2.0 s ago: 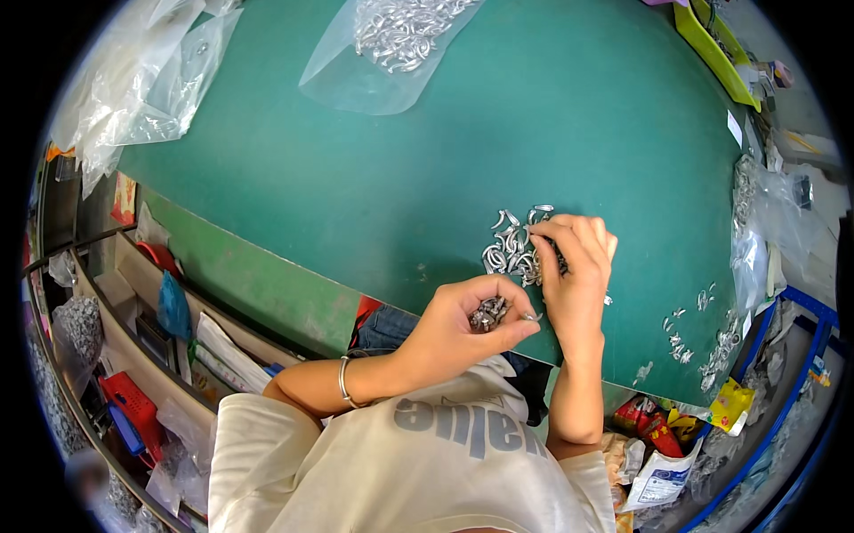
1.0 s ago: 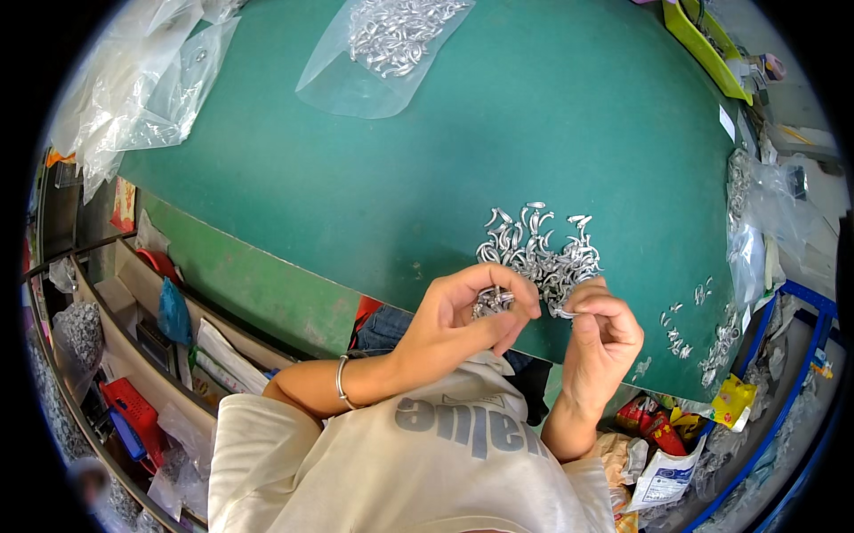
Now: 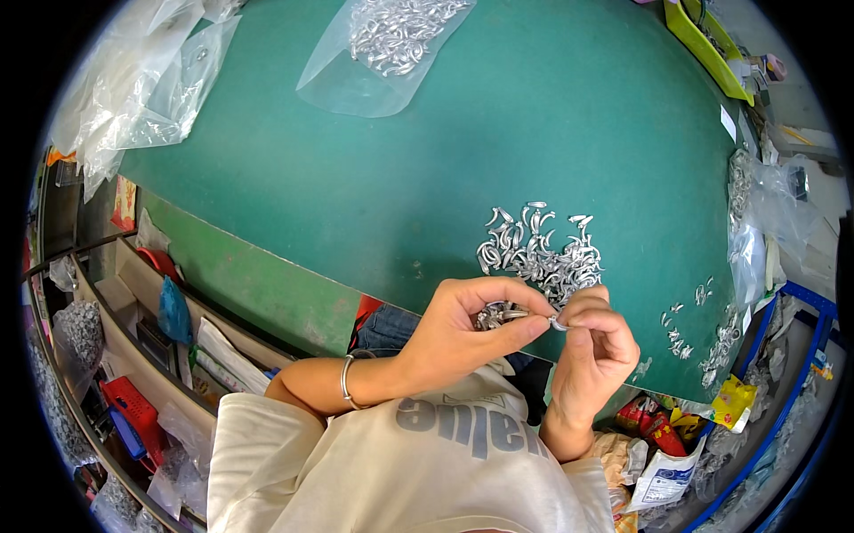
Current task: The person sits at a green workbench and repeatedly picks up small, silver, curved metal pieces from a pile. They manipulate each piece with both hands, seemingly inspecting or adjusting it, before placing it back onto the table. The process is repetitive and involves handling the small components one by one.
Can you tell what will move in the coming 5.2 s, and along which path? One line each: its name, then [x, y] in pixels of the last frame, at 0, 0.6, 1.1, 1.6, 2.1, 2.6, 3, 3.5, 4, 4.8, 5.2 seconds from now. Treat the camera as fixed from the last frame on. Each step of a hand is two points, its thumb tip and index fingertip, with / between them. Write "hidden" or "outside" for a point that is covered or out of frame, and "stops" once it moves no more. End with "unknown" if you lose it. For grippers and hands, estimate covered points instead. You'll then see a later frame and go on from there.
handful of curved silver metal pieces: [496, 316] [495, 316] [497, 318] [499, 317] [498, 323] [491, 305] [474, 303] [476, 289] [481, 303] [462, 337] [470, 318]
pile of curved silver metal pieces: [544, 255] [544, 255] [544, 255] [544, 255] [544, 255] [544, 255] [544, 255] [544, 255] [544, 255] [550, 245] [567, 262]
curved silver metal piece: hidden hidden hidden hidden hidden hidden [536, 229] [532, 293] [539, 311] hidden hidden
left hand: [534, 325]/[545, 315] [535, 325]/[544, 318] [539, 331]/[549, 320] [536, 333]/[551, 317] [536, 342]/[556, 322] [511, 317]/[524, 317] [503, 300]/[521, 305] [518, 293]/[523, 277] [523, 306]/[525, 303] [484, 309]/[492, 341] [501, 312]/[516, 333]
right hand: [558, 326]/[569, 321] [553, 327]/[565, 323] [560, 327]/[569, 324] [557, 334]/[558, 329] [547, 340]/[554, 344] [560, 304]/[569, 297] [541, 237]/[547, 230] [530, 299]/[538, 291] [530, 321]/[543, 301] [513, 281]/[513, 265] [584, 286]/[591, 278]

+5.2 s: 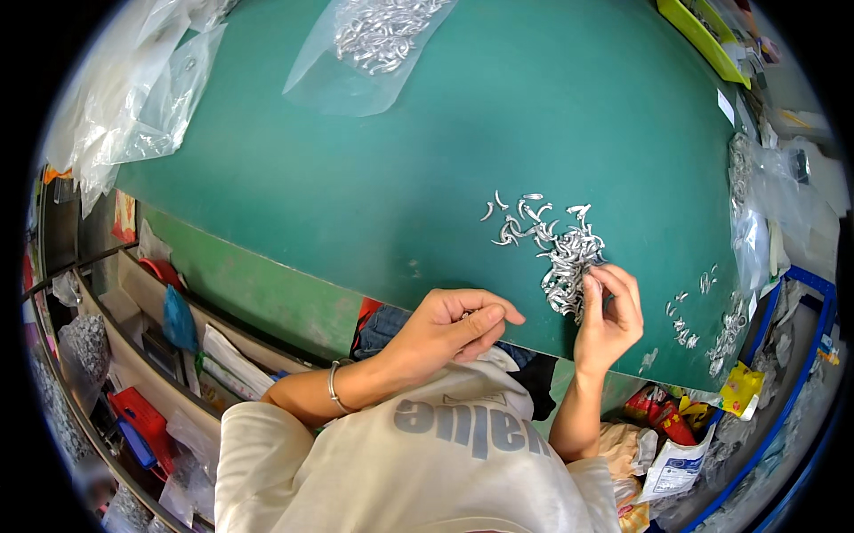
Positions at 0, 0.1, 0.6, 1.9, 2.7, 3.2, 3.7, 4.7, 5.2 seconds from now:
handful of curved silver metal pieces: [468, 314] [475, 314] [506, 319] [526, 326] [526, 311] [518, 310] [511, 310] [508, 317] [508, 305]
curved silver metal piece: [587, 270] [596, 275] [586, 304] [531, 316] hidden hidden hidden hidden hidden
curved silver metal piece: hidden hidden hidden [571, 255] [561, 322] hidden hidden hidden hidden
curved silver metal piece: hidden hidden hidden hidden hidden [564, 258] [564, 314] hidden hidden
curved silver metal piece: hidden hidden hidden hidden hidden hidden hidden [569, 270] [563, 314]
left hand: [500, 307]/[517, 328] [508, 309]/[524, 326] [543, 322]/[550, 323] [539, 323]/[547, 323] [553, 312]/[554, 323] [538, 294]/[541, 317] [554, 320]/[558, 308] [527, 271]/[545, 284] [553, 312]/[552, 308]
right hand: [586, 277]/[592, 269] [597, 280]/[602, 271] [588, 304]/[588, 297] [577, 263]/[584, 253] [560, 325]/[566, 315] [567, 264]/[577, 257] [561, 320]/[573, 308] [573, 275]/[581, 269] [556, 317]/[573, 306]

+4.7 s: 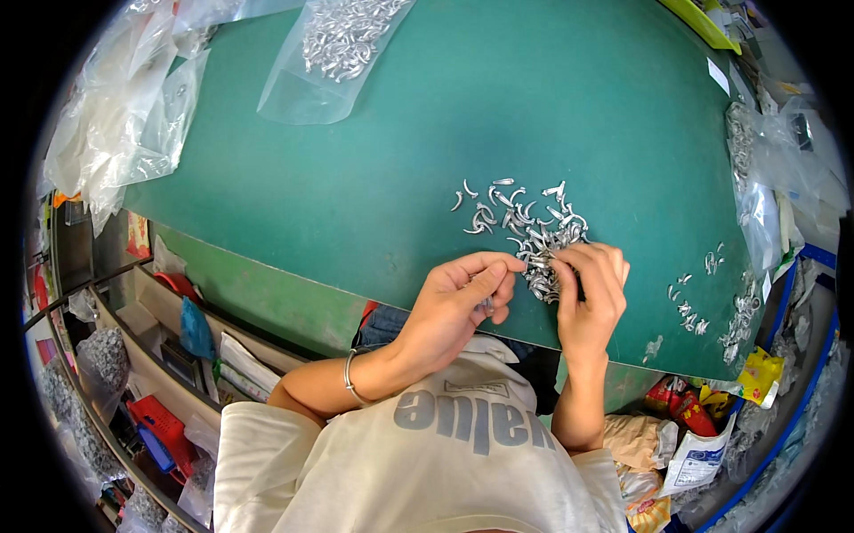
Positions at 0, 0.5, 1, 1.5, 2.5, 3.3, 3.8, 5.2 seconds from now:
handful of curved silver metal pieces: [484, 306] [483, 294] [481, 302] [492, 297] [486, 286] [488, 295] [486, 298] [499, 309]
curved silver metal piece: [551, 256] [542, 301] [543, 306] [539, 310] hidden hidden hidden hidden
left hand: [501, 259]/[522, 271] [530, 300]/[532, 295] [529, 309]/[532, 305] [524, 306]/[521, 311] [530, 287]/[540, 270] [534, 304]/[543, 278] [536, 305]/[539, 296] [543, 322]/[549, 310]
right hand: [557, 261]/[564, 254] [537, 305]/[552, 293] [533, 315]/[545, 296] [532, 316]/[543, 305] [550, 293]/[558, 283] [552, 295]/[561, 286] [543, 305]/[557, 296] [560, 314]/[571, 299]

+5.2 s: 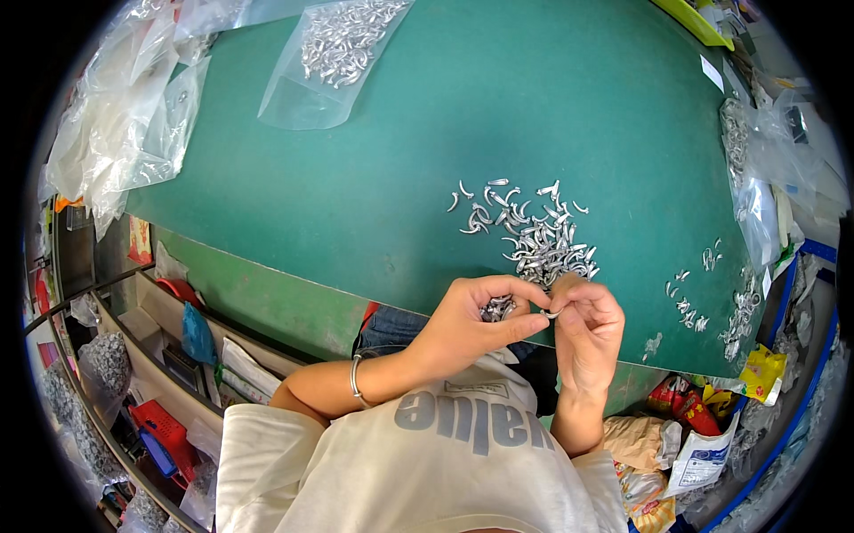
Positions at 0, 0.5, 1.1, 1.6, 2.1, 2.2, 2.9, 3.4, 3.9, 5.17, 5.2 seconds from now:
curved silver metal piece: hidden hidden hidden hidden hidden hidden hidden [592, 267] [574, 307] [544, 320] [541, 320]
left hand: [540, 320]/[546, 308] [536, 328]/[542, 314] [520, 284]/[531, 297] [540, 320]/[544, 295] [528, 317]/[535, 305] [528, 320]/[535, 307] [536, 322]/[533, 313] [524, 283]/[528, 310] [549, 316]/[557, 294] [541, 330]/[539, 329] [539, 329]/[537, 331]
right hand: [557, 312]/[567, 297] [554, 316]/[572, 304] [597, 260]/[606, 245] [555, 304]/[559, 300] [541, 320]/[555, 302] [542, 320]/[557, 303] [544, 322]/[553, 312] [598, 279]/[603, 263] [578, 311]/[586, 306] [548, 339]/[555, 332] [548, 340]/[554, 331]

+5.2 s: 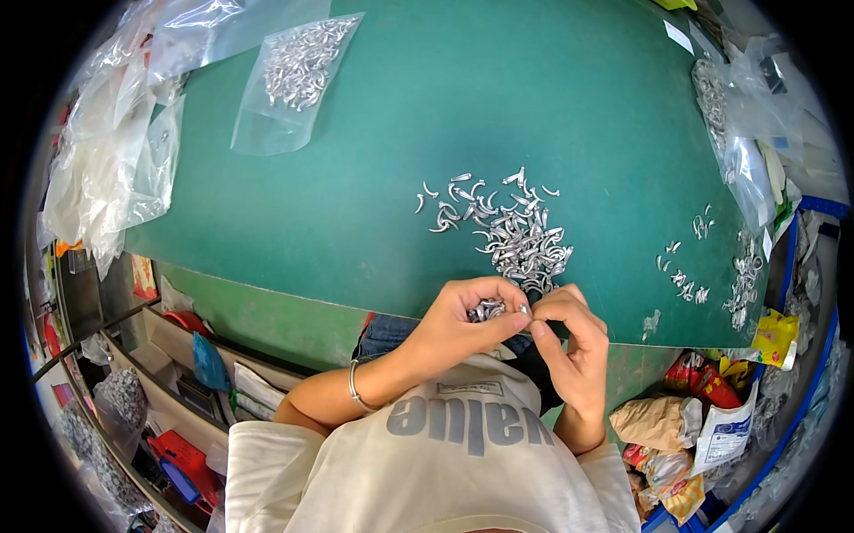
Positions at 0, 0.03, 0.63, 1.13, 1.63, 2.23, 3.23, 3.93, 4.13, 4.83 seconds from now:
handful of curved silver metal pieces: [486, 310] [485, 309] [478, 301] [471, 295] [472, 301] [482, 324] [470, 297] [485, 310] [472, 295] [474, 298]
curved silver metal piece: hidden hidden [538, 242] [533, 291] [533, 304] hidden hidden hidden hidden hidden
curved silver metal piece: hidden hidden hidden hidden hidden [559, 246] [530, 299] hidden hidden hidden
curved silver metal piece: hidden hidden hidden hidden hidden hidden hidden [562, 238] [560, 258] [524, 300]
left hand: [521, 319]/[520, 319] [519, 319]/[518, 321] [519, 310]/[539, 314] [518, 294]/[524, 268] [522, 304]/[522, 301] [512, 289]/[527, 314] [520, 302]/[519, 294] [510, 290]/[524, 299] [512, 295]/[520, 289] [518, 302]/[518, 301]
right hand: [532, 328]/[536, 320] [532, 329]/[536, 319] [544, 248]/[550, 243] [537, 299]/[542, 285] [531, 310]/[538, 294] [565, 252]/[571, 244] [525, 306]/[536, 292] [569, 248]/[573, 240] [563, 267]/[567, 262] [528, 309]/[539, 302]

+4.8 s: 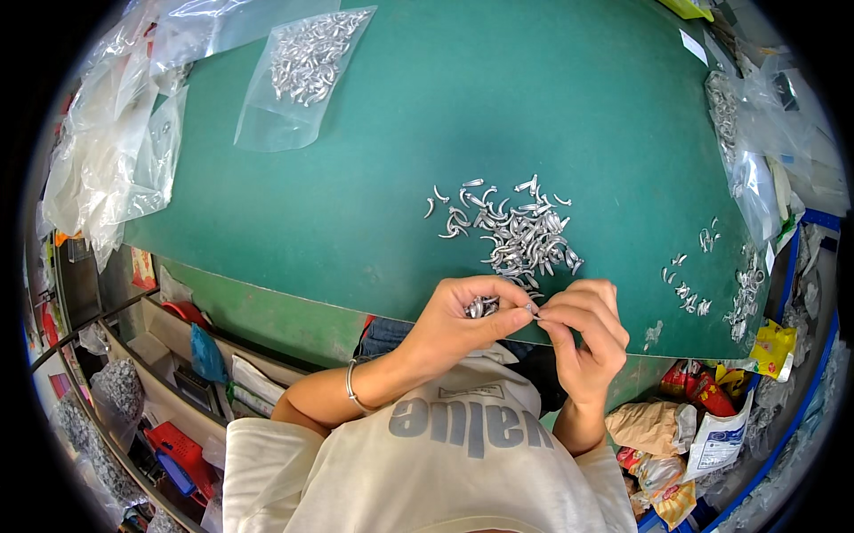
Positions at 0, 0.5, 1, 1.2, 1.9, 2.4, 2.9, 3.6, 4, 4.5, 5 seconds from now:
curved silver metal piece: hidden [559, 243] [531, 301] [533, 304] hidden hidden hidden hidden hidden hidden hidden
curved silver metal piece: hidden hidden hidden hidden [563, 239] [527, 298] hidden hidden hidden hidden hidden
curved silver metal piece: hidden hidden hidden hidden hidden hidden hidden [549, 236] [538, 273] [529, 301] hidden
left hand: [526, 312]/[526, 311] [515, 296]/[524, 306] [517, 302]/[522, 292] [523, 301]/[522, 300] [514, 289]/[524, 290] [517, 302]/[521, 295] [504, 291]/[503, 310] [516, 294]/[528, 314] [501, 271]/[522, 274] [511, 299]/[513, 304] [501, 273]/[503, 319]
right hand: [536, 319]/[547, 313] [565, 251]/[571, 240] [536, 308]/[544, 298] [536, 310]/[543, 302] [571, 244]/[577, 239] [530, 303]/[535, 292] [567, 241]/[571, 231] [554, 243]/[558, 233] [546, 279]/[551, 267] [531, 302]/[539, 291] [567, 244]/[568, 233]

